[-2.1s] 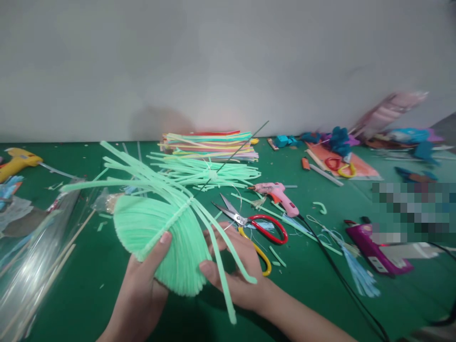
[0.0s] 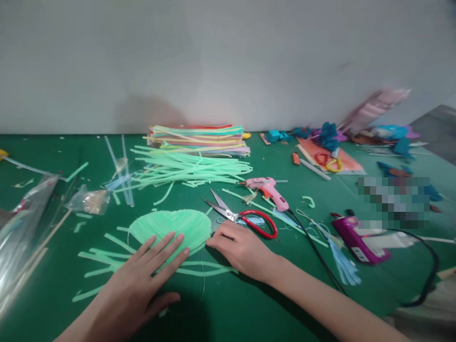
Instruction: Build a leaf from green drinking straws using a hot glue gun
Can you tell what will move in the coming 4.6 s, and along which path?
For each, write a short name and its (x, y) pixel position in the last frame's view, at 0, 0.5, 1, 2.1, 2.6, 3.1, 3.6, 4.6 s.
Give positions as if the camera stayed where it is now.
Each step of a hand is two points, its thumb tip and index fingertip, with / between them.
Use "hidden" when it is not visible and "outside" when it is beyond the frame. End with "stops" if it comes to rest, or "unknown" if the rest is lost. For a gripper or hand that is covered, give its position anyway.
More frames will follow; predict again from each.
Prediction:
left hand: (176, 286)/(192, 252) (206, 239)/(215, 217) (206, 243)/(217, 224) (204, 241)/(215, 230) (203, 241)/(214, 229) (204, 243)/(213, 230) (206, 243)/(215, 229) (204, 243)/(211, 231)
right hand: (216, 242)/(208, 244) (214, 238)/(210, 243) (218, 237)/(216, 240) (215, 238)/(214, 241) (215, 242)/(213, 245) (219, 240)/(213, 240) (234, 233)/(233, 243) (213, 241)/(211, 241)

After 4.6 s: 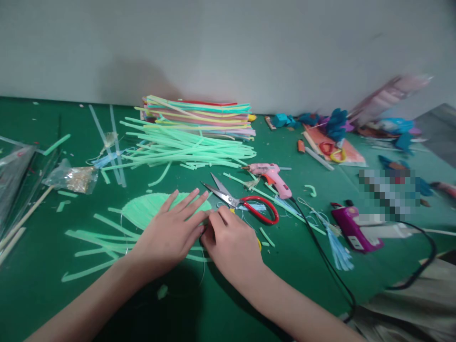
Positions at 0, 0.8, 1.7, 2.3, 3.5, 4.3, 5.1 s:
green pipe-cleaner leaf: (160, 216) (166, 216) (166, 217) (168, 218) (165, 220) (168, 215) (168, 212)
left hand: (203, 227)/(210, 215) (181, 235)/(197, 220) (164, 254)/(177, 241) (154, 262)/(168, 245) (161, 264)/(171, 240) (185, 257)/(199, 231) (196, 252)/(206, 234)
right hand: (212, 226)/(210, 226) (247, 220)/(245, 226) (190, 244)/(184, 241) (183, 250)/(182, 245) (207, 232)/(188, 225) (220, 224)/(212, 225) (223, 231)/(217, 231)

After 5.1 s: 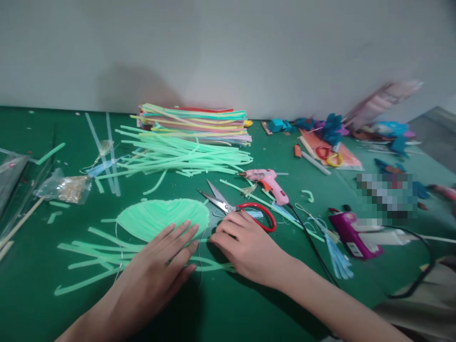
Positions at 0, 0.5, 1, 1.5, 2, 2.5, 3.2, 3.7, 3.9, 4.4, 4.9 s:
pink hot glue gun: (266, 179) (266, 179) (266, 179) (266, 179) (266, 179) (266, 178) (262, 202) (253, 211) stops
left hand: (191, 265)/(202, 245) (191, 263)/(203, 245) (192, 266)/(205, 241) (191, 266)/(204, 242) (190, 265)/(204, 240) (189, 261)/(201, 243) (195, 238)/(197, 243) stops
right hand: (219, 242)/(213, 242) (206, 237)/(208, 239) (206, 236)/(208, 240) (207, 238)/(208, 243) (267, 198)/(274, 204) (263, 190)/(275, 189) (255, 214)/(260, 214) (249, 219)/(251, 213) (248, 218)/(250, 211) (249, 217)/(251, 208) (253, 216)/(255, 212)

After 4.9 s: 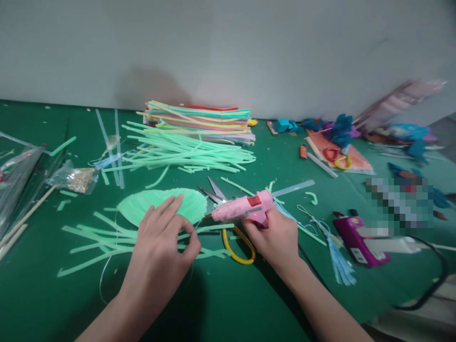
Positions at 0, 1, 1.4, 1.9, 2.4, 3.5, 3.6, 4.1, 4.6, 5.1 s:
pink hot glue gun: (252, 206) (274, 181) stops
left hand: (190, 229)/(190, 238) (190, 232)/(190, 240) (180, 244)/(186, 231) (193, 234)/(208, 212) (184, 234)/(205, 224) (186, 253)/(201, 244) (186, 257)/(201, 244) (189, 264)/(197, 248) (187, 262)/(196, 252) (186, 262)/(199, 243)
right hand: (250, 212)/(253, 209) (267, 192)/(277, 192) (256, 204)/(259, 197) (215, 235)/(213, 237) (217, 224)/(218, 227) (217, 222)/(215, 225) (215, 221)/(215, 225) (203, 218)/(206, 221) (180, 241)/(183, 241) (209, 236)/(205, 234)

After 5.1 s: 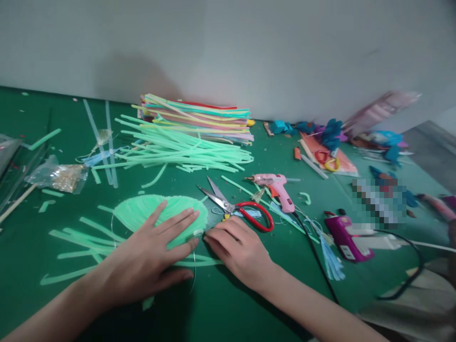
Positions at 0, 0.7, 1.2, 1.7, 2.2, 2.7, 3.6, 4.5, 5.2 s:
green pipe-cleaner leaf: (160, 219) (159, 219) (159, 218) (162, 217) (165, 206) (149, 151) (193, 242) (202, 249) (192, 253)
left hand: (186, 265)/(200, 245) (188, 266)/(200, 247) (186, 265)/(201, 246) (186, 238)/(182, 243) (176, 222)/(181, 227) unknown
right hand: (211, 238)/(206, 236) (206, 230)/(203, 230) (207, 228)/(204, 231) (219, 220)/(228, 229) (226, 230)/(210, 227) (277, 181)/(210, 187) (250, 257)/(231, 225) (205, 237)/(186, 215) (191, 249)/(179, 216)

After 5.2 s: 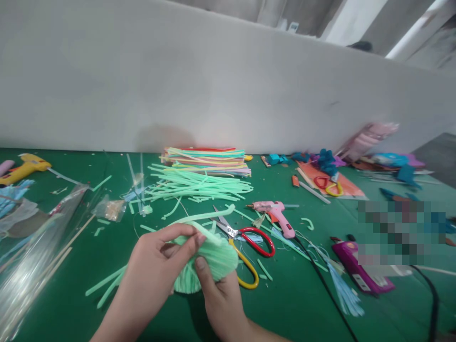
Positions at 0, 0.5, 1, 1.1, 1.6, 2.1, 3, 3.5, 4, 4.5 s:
green pipe-cleaner leaf: (199, 259) (202, 252) (177, 250) (167, 248) (171, 245) (176, 252) (180, 255) (172, 250) (156, 242) (148, 241)
left hand: (207, 240)/(200, 235) (188, 246)/(184, 249) (160, 256)/(168, 243) (142, 246)/(140, 234) (160, 219)/(161, 208) (175, 223)/(174, 210) (180, 227)/(181, 217) (171, 224)/(172, 215) (152, 218)/(151, 209) (144, 217)/(141, 208)
right hand: (199, 255)/(191, 234) (211, 246)/(201, 232) (212, 245)/(193, 245) (221, 233)/(206, 234) (204, 249)/(204, 251) (194, 274)/(203, 282) (194, 273)/(183, 248) (198, 256)/(220, 269) (199, 254)/(203, 257) (192, 254)/(195, 260)

